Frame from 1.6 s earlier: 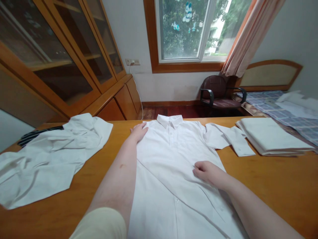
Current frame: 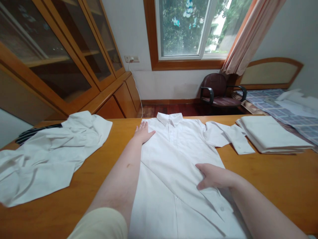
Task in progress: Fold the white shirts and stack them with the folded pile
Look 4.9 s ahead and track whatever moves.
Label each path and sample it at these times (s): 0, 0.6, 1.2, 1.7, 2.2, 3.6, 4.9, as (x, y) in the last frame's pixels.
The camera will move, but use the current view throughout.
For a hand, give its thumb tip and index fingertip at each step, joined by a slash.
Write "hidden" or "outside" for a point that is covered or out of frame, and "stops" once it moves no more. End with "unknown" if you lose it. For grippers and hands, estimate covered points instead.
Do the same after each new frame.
right hand: (200, 189)/(194, 175) (194, 175)/(202, 178) (198, 176)/(201, 178) (199, 175)/(199, 178) (200, 176)/(198, 178) (201, 165)/(204, 169) (203, 162)/(205, 167)

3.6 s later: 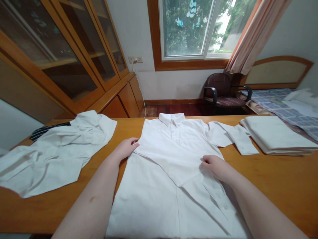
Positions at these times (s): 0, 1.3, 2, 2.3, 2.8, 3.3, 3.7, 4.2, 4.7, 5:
left hand: (139, 144)/(139, 141) (142, 143)/(143, 132) (140, 144)/(141, 137) (138, 146)/(138, 138) (133, 149)/(133, 147) (134, 144)/(132, 145) (133, 144)/(133, 145) (134, 145)/(132, 145) stops
right hand: (203, 164)/(206, 168) (205, 161)/(207, 166) (203, 159)/(205, 164) (200, 162)/(205, 166) (203, 170)/(206, 168) (204, 164)/(206, 163) (224, 193)/(221, 184) (222, 220)/(218, 215) (228, 221)/(224, 227) (210, 193)/(204, 180)

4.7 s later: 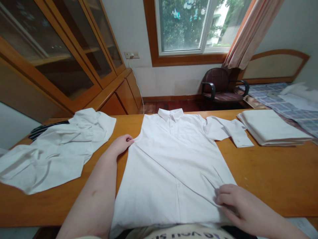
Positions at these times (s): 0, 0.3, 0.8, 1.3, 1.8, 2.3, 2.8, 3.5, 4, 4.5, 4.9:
left hand: (134, 142)/(133, 142) (134, 143)/(133, 142) (134, 143)/(133, 142) (148, 140)/(148, 132) (155, 148)/(149, 132) stops
right hand: (225, 206)/(221, 212) (209, 183)/(202, 172) (203, 195)/(199, 168) (204, 201)/(196, 171) (204, 192)/(201, 166) (179, 198)/(167, 170) (195, 197)/(186, 179) (217, 201)/(217, 205) (213, 186)/(209, 183) (213, 189)/(210, 189) (197, 162)/(195, 152)

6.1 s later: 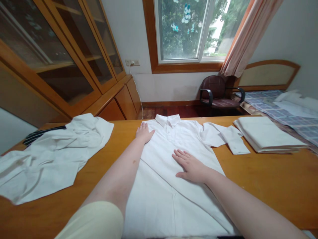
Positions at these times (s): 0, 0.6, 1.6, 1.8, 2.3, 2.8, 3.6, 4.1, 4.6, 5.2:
left hand: (154, 130)/(146, 123) (154, 128)/(152, 126) (142, 121)/(141, 121) (150, 124)/(148, 122) (157, 127)/(149, 121) (156, 126)/(150, 120) unknown
right hand: (177, 177)/(173, 155) (180, 179)/(174, 157) (184, 165)/(179, 150) (183, 169)/(179, 150) (181, 168)/(178, 149) unknown

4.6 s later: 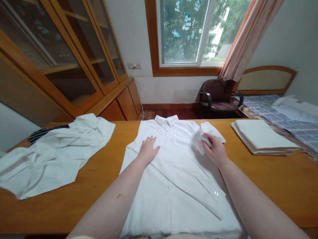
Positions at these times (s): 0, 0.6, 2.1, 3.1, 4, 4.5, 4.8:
left hand: (159, 147)/(156, 138) (172, 167)/(180, 156) (148, 155)/(155, 155) (163, 150)/(165, 146) (160, 152)/(163, 146) stops
right hand: (203, 142)/(204, 134) (189, 178)/(176, 160) (203, 143)/(200, 140) (206, 145)/(201, 144) (203, 144)/(202, 144) (203, 144)/(202, 143) (192, 149)/(190, 140)

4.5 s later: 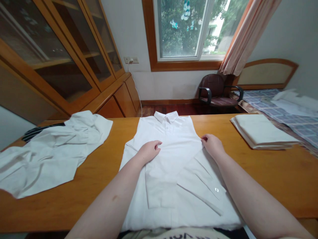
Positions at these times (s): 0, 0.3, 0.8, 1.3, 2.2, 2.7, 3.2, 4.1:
right hand: (203, 139)/(202, 138) (192, 145)/(190, 136) (192, 143)/(195, 134) (182, 133)/(184, 125) (184, 122)/(188, 116) (197, 115)/(194, 115) (198, 132)/(201, 135) (199, 130)/(201, 134)

